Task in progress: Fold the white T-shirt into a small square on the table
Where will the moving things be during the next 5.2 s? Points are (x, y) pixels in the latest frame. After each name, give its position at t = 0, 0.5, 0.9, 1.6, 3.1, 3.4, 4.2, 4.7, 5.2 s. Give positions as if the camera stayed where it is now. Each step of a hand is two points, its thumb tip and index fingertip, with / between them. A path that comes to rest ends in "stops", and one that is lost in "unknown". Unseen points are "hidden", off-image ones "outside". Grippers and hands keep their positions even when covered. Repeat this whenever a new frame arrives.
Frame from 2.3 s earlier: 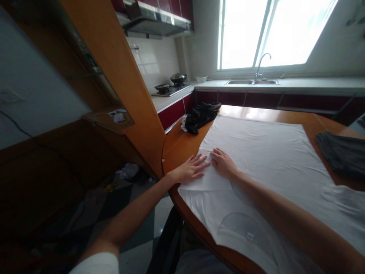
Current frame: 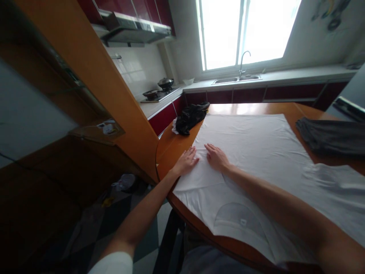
white T-shirt: (249, 157) (248, 158) (248, 157) (247, 158) (238, 155) (238, 155) (236, 152) (237, 153) (238, 153)
left hand: (199, 159)/(197, 150) (209, 167)/(205, 153) (211, 170)/(209, 157) (205, 165)/(201, 153) (211, 160)/(212, 150) (211, 158)/(211, 148) (285, 193)/(294, 180) (285, 193)/(294, 181) (280, 175)/(294, 167)
right hand: (209, 154)/(204, 146) (222, 144)/(218, 140) (208, 152)/(203, 148) (207, 156)/(205, 148) (292, 156)/(287, 149) outside outside outside (334, 185)/(328, 172)

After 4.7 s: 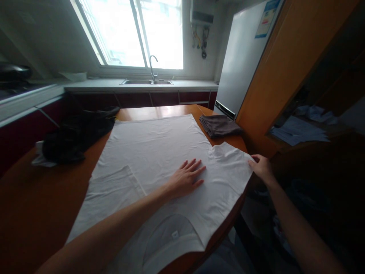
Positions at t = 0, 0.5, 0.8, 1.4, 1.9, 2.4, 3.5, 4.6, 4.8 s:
left hand: (203, 181)/(206, 168) (197, 169)/(203, 158) (192, 170)/(203, 166) (195, 168)/(198, 170) (193, 180)/(201, 166) (188, 184)/(200, 173) (189, 181)/(193, 166) (196, 170)/(197, 158) (196, 170)/(197, 159)
right hand: (249, 160)/(250, 158) (222, 162)/(218, 155) (197, 190)/(191, 183) (211, 148)/(207, 147) (209, 151)/(207, 149) (209, 150)/(207, 148) (197, 152)/(197, 151) (200, 149)/(202, 151) (200, 150)/(201, 151)

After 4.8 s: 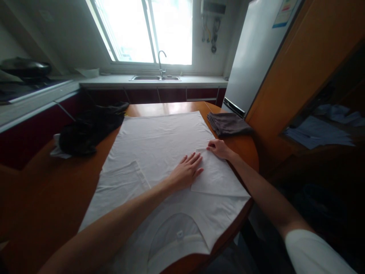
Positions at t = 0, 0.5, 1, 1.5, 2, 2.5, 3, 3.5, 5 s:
white T-shirt: (167, 158) (167, 158) (166, 159) (166, 159) (166, 159) (166, 159) (169, 161) (169, 157) (180, 165)
right hand: (207, 149)/(208, 150) (212, 160)/(211, 149) (224, 151)/(226, 142) (215, 188)/(211, 168) (204, 178)/(200, 161) (198, 176)/(195, 162) (199, 150)/(199, 151) (199, 148)/(201, 149) (254, 191)/(252, 186)

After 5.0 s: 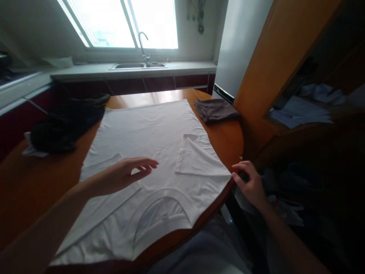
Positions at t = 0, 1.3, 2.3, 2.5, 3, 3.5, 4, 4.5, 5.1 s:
white T-shirt: (155, 152) (154, 144) (155, 146) (155, 146) (153, 148) (154, 149) (154, 150) stops
left hand: (151, 176)/(156, 167) (210, 137)/(214, 131) (195, 138)/(200, 134) (192, 149)/(196, 139) (185, 141)/(186, 134) (184, 137)/(184, 134) (178, 163)/(181, 155) (173, 171)/(177, 173) (151, 149)/(156, 152)
right hand: (234, 172)/(233, 168) (231, 186)/(223, 175) (222, 150)/(213, 143) (206, 140)/(201, 133) (208, 136)/(204, 129) (207, 138)/(202, 131) (207, 138)/(202, 133) (206, 138)/(202, 133) (189, 154)/(187, 141)

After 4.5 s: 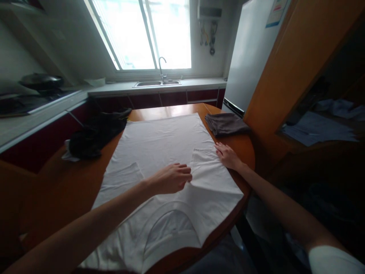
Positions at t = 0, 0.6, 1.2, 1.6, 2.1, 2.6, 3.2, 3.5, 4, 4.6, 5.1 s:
left hand: (185, 183)/(189, 186) (167, 160)/(170, 163) (139, 192)/(142, 177) (139, 196)/(143, 177) (132, 177)/(135, 165) (133, 178)/(136, 166) (133, 177)/(136, 166) (132, 177)/(136, 166) (133, 177)/(136, 165) (92, 189)/(107, 172) (121, 211)/(130, 194)
right hand: (217, 152)/(213, 146) (201, 166)/(198, 154) (190, 171)/(188, 158) (202, 156)/(201, 147) (215, 145)/(214, 140) (211, 155)/(208, 145) (192, 163)/(192, 151) (195, 159)/(191, 147) (198, 178)/(190, 168) stops

